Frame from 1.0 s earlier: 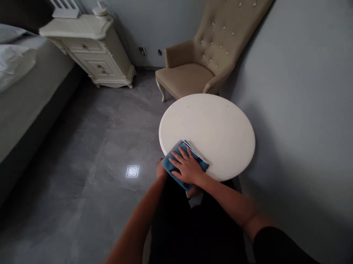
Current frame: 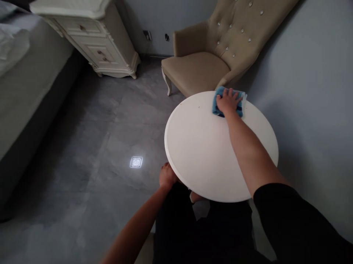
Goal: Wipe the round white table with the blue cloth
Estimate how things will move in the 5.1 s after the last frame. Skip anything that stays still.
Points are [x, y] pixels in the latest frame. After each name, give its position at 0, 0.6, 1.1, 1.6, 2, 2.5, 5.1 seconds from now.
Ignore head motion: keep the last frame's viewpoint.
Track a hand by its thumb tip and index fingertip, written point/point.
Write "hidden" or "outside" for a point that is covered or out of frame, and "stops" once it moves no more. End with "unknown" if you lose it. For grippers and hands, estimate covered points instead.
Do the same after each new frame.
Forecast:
folded blue cloth: [229, 103] [191, 177] [271, 166] [246, 107] [194, 104] [192, 177] [264, 125]
right hand: [219, 94]/[225, 90] [175, 187]/[168, 172] [260, 157]/[264, 146] [243, 95]/[249, 95] [181, 100]/[184, 95] [178, 187]/[169, 175] [263, 116]/[268, 113]

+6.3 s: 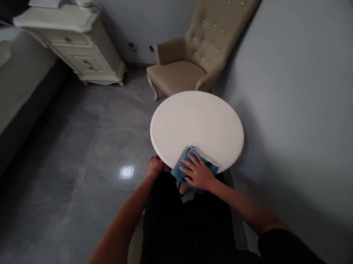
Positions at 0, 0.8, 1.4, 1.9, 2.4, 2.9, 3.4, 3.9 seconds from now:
folded blue cloth: [194, 169] [230, 111] [166, 107] [193, 168] [232, 123] [179, 110] [200, 155] [204, 117]
right hand: [188, 177]/[175, 170] [226, 102]/[231, 104] [154, 107]/[156, 101] [183, 175]/[176, 162] [222, 117]/[228, 112] [169, 108]/[172, 100] [188, 156]/[185, 143] [194, 112]/[200, 106]

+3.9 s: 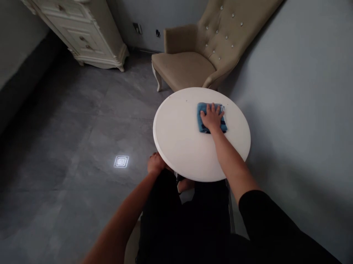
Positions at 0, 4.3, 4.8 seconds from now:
folded blue cloth: [212, 118] [240, 111] [243, 154]
right hand: [202, 112]/[208, 105] [236, 103]/[241, 100] [236, 148]/[243, 140]

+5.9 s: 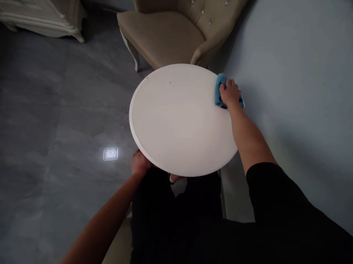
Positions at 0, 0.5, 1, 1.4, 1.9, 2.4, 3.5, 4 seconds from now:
folded blue cloth: [227, 92] [216, 163] [219, 93] [217, 87] [210, 167] [210, 94] [198, 155] [197, 76]
right hand: [222, 85]/[228, 79] [207, 160]/[211, 147] [209, 86]/[215, 78] [210, 77]/[216, 73] [197, 166]/[200, 148] [198, 88]/[203, 79] [184, 154]/[186, 138] [186, 68]/[191, 61]

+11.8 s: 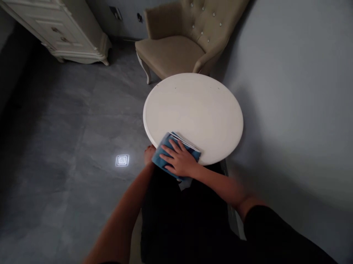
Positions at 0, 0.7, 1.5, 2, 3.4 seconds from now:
folded blue cloth: [176, 155] [239, 111] [147, 121] [224, 151] [183, 157]
right hand: [166, 167]/[158, 157] [236, 103]/[239, 102] [133, 126]/[132, 120] [216, 152]/[215, 140] [175, 169]/[167, 163]

